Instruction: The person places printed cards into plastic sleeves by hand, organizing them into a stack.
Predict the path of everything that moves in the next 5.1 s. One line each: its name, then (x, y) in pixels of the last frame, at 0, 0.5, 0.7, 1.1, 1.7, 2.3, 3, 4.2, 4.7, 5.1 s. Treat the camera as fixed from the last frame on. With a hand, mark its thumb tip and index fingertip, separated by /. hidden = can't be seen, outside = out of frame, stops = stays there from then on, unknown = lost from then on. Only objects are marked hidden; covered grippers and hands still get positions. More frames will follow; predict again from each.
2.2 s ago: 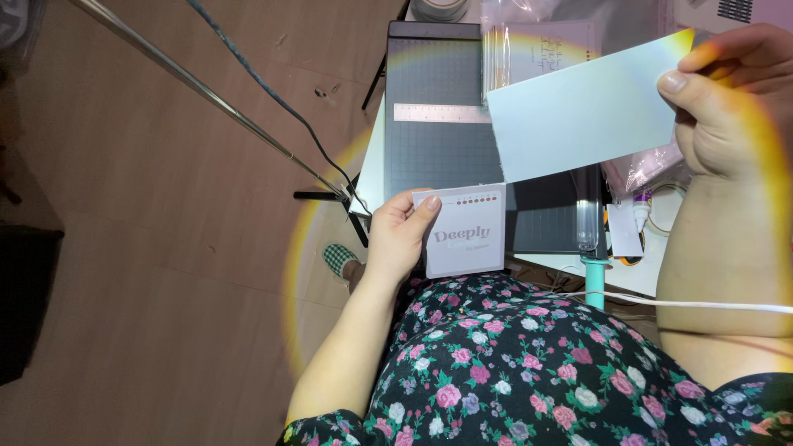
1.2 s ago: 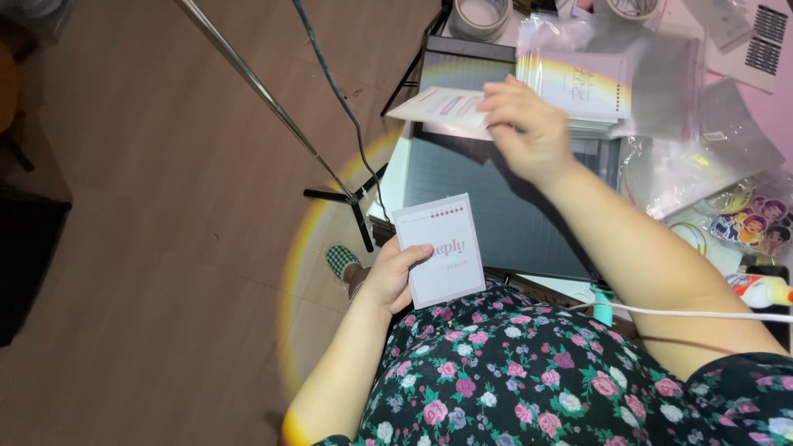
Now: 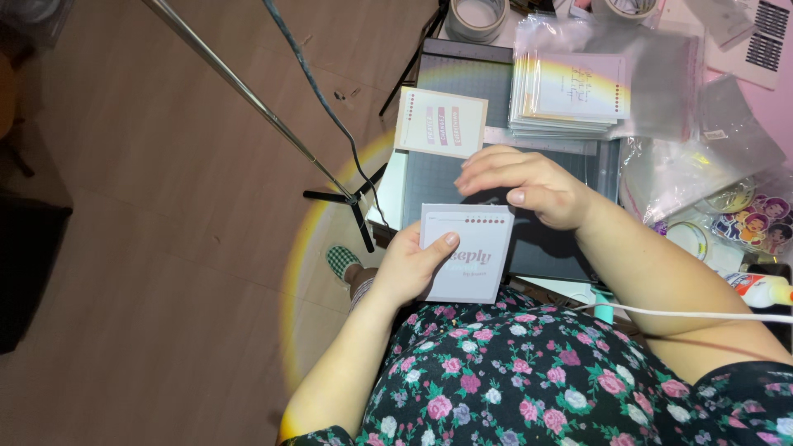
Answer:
lavender 'Deeply' notepad: (465, 254) (477, 263) (478, 263) (478, 263) (476, 263) (487, 250) (504, 267) (469, 235) (466, 235) (461, 234)
left hand: (458, 231)/(458, 230) (473, 240)/(470, 242) (473, 239)/(472, 242) (472, 237)/(471, 241) (472, 236)/(471, 241) (472, 247)/(477, 237) (458, 261)/(497, 228) (422, 197)/(495, 196) (418, 198)/(477, 198) (414, 199)/(471, 198)
right hand: (510, 196)/(463, 192) (500, 212)/(445, 207) (517, 216)/(461, 211) (557, 219)/(501, 216) (577, 225)/(524, 221) (556, 236)/(561, 193) (549, 205)/(575, 161) (488, 304)/(489, 282) (490, 309)/(490, 301) (494, 299)/(495, 291)

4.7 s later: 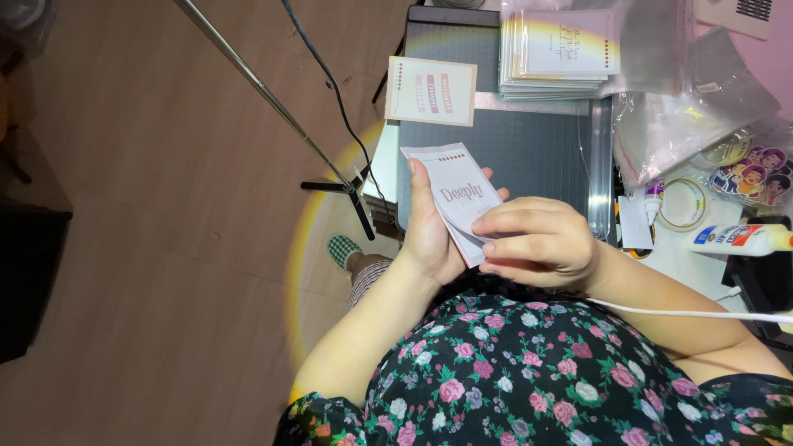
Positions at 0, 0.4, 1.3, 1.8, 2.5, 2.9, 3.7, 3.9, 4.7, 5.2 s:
lavender 'Deeply' notepad: (458, 196) (453, 196) (457, 189) (453, 182) (573, 138) (601, 105) (486, 174) (461, 174) (489, 209) (502, 239)
pink 'Fearless in Christ' notepad: hidden hidden (476, 242) (464, 222) (489, 200) (479, 199) (454, 159) stops
left hand: (408, 163)/(469, 164) (404, 163)/(463, 165) (409, 160)/(464, 166) (411, 163)/(458, 159) (469, 195)/(472, 196) (453, 186)/(457, 187) (426, 154)/(468, 145) (444, 151)/(445, 146) (476, 188)/(475, 180) (493, 194)/(489, 203)
right hand: (485, 263)/(484, 254) (488, 254)/(488, 245) (493, 234)/(493, 231) (487, 219)/(494, 184) (627, 113)/(670, 58) (661, 89)/(703, 47) (534, 211)/(534, 202) (482, 251)/(486, 235) (542, 145)/(528, 143) (547, 190)/(477, 176)

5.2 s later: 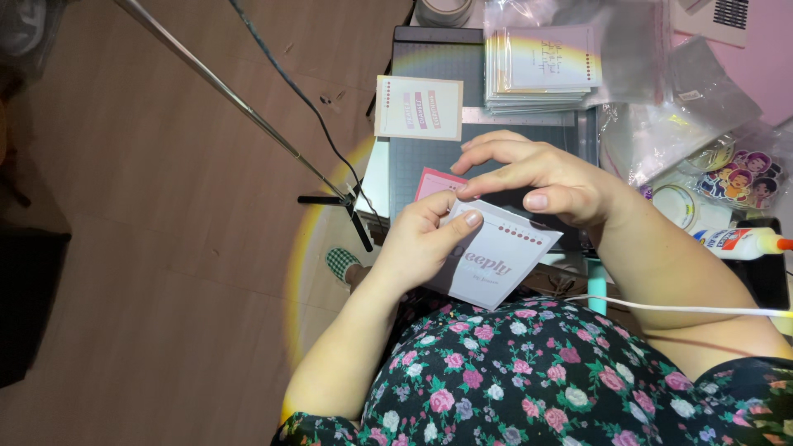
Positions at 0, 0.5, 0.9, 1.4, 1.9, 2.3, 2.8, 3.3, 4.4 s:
lavender 'Deeply' notepad: (491, 255) (481, 253) (477, 250) (470, 245) (470, 193) (491, 206) (502, 210) (499, 223) (499, 234)
left hand: (480, 211)/(477, 219) (462, 201)/(467, 207) (456, 193)/(461, 200) (447, 190)/(452, 198) (432, 172)/(428, 164) (480, 176)/(478, 159) (486, 171)/(488, 167) (483, 171)/(487, 167) (454, 188)/(450, 163)
right hand: (532, 208)/(464, 194) (564, 218)/(493, 195) (587, 218)/(518, 198) (594, 201)/(537, 200) (512, 206)/(515, 140) (524, 210)/(519, 149) (536, 210)/(523, 159) (537, 217)/(520, 163) (540, 222)/(518, 165)

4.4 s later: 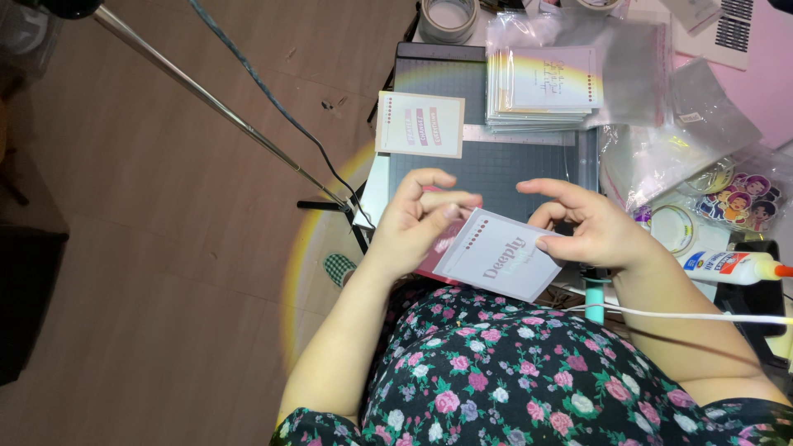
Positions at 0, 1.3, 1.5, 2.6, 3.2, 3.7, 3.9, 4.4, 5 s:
lavender 'Deeply' notepad: (498, 254) (416, 177) (415, 177) (414, 190) stops
pink 'Fearless in Christ' notepad: (439, 250) (437, 242) (438, 241) (480, 290) (511, 299) (529, 280) (535, 268) (534, 245) (531, 226)
left hand: (454, 210)/(451, 185) (416, 266)/(376, 243) (420, 258)/(388, 247) (476, 243)/(475, 228) (483, 226)/(491, 242) (485, 217)/(495, 233) (481, 213)/(492, 228) (465, 197)/(478, 214) (448, 196)/(461, 209)
right hand: (539, 243)/(519, 186) (443, 154)/(423, 119) (438, 153)/(422, 123) (490, 258)/(475, 200) (548, 239)/(494, 209) (565, 246)/(510, 213) (572, 246)/(521, 214) (587, 240)/(539, 215) (562, 214)/(550, 197)

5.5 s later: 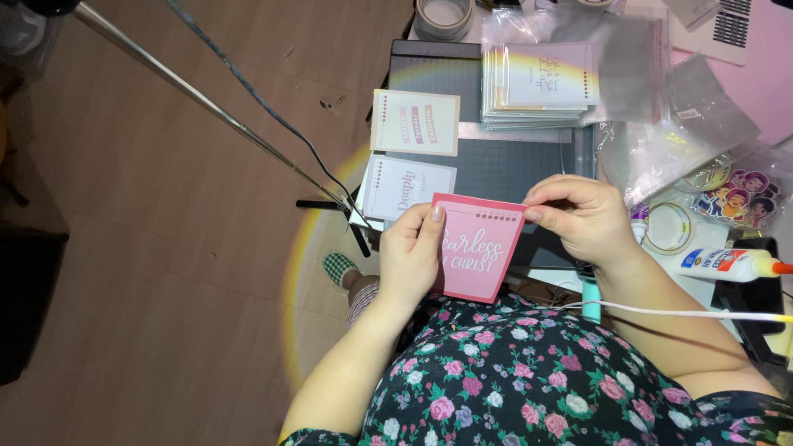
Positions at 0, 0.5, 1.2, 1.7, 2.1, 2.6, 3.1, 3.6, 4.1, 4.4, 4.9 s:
cream notepad with pink text banners: (415, 123) (415, 123) (415, 123) (415, 123) (423, 116) (494, 221) (484, 250) (484, 252) (473, 242) (476, 240) (493, 222)
pink 'Fearless in Christ' notepad: (475, 248) (456, 239) (418, 227) (392, 208) stops
left hand: (436, 206)/(452, 213) (409, 215)/(425, 219) (373, 239)/(362, 232) (431, 168)/(408, 149) (392, 139)/(381, 137) (479, 181)/(484, 174) (478, 192)/(485, 191) (474, 184)/(479, 185) (454, 170)/(461, 173) (455, 170)/(460, 171) (462, 183)/(467, 185)
right hand: (525, 211)/(530, 203) (519, 217)/(520, 175) (459, 211)/(453, 156) (486, 175)/(485, 167) (527, 192)/(529, 186) (589, 199)/(542, 169) (568, 227)/(492, 185) (580, 242)/(515, 201) (604, 252)/(544, 216) (592, 251)/(531, 203) (521, 215)/(541, 145)

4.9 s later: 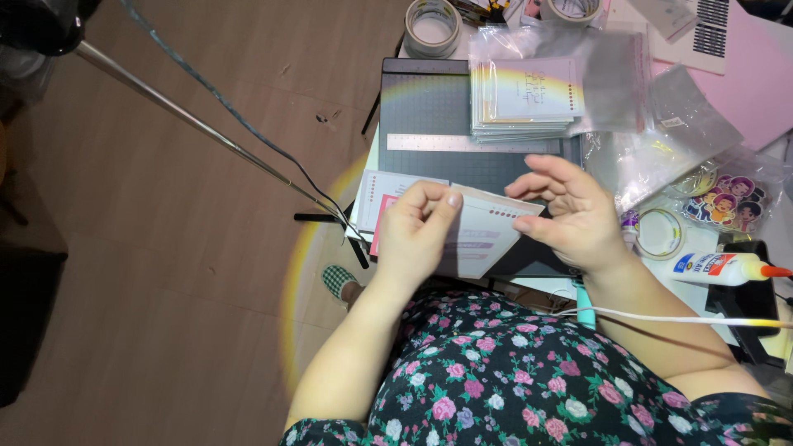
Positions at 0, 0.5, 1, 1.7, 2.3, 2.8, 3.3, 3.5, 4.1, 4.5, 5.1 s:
cream notepad with pink text banners: (483, 232) (488, 245) (475, 242) (489, 273) (477, 269) (476, 271) (449, 212) (440, 160) (412, 94) (418, 98) (418, 98)
lavender 'Deeply' notepad: (384, 188) (384, 188) (384, 188) (384, 188) (384, 188) (384, 188) (384, 188) (384, 188) (384, 188) (426, 171) (428, 123)
pink 'Fearless in Christ' notepad: (383, 221) (383, 221) (383, 221) (383, 221) (383, 221) (383, 221) (383, 221) (383, 221) (383, 221) (438, 230) (435, 181)
left hand: (453, 194)/(458, 196) (476, 220)/(472, 194) (454, 204)/(445, 177) (479, 225)/(474, 178) (456, 212)/(445, 175) (457, 211)/(445, 178) (413, 185)/(401, 165) (400, 158)/(377, 143) (395, 128)/(370, 113) (403, 212)/(363, 176) (394, 152)/(355, 121)
right hand: (512, 224)/(528, 157) (492, 218)/(496, 173) (526, 214)/(531, 171) (529, 228)/(494, 213) (566, 248)/(519, 217) (579, 259)/(523, 226) (565, 228)/(544, 208) (546, 210)/(551, 203) (571, 209)/(566, 215) (536, 209)/(545, 204) (547, 213)/(552, 212)

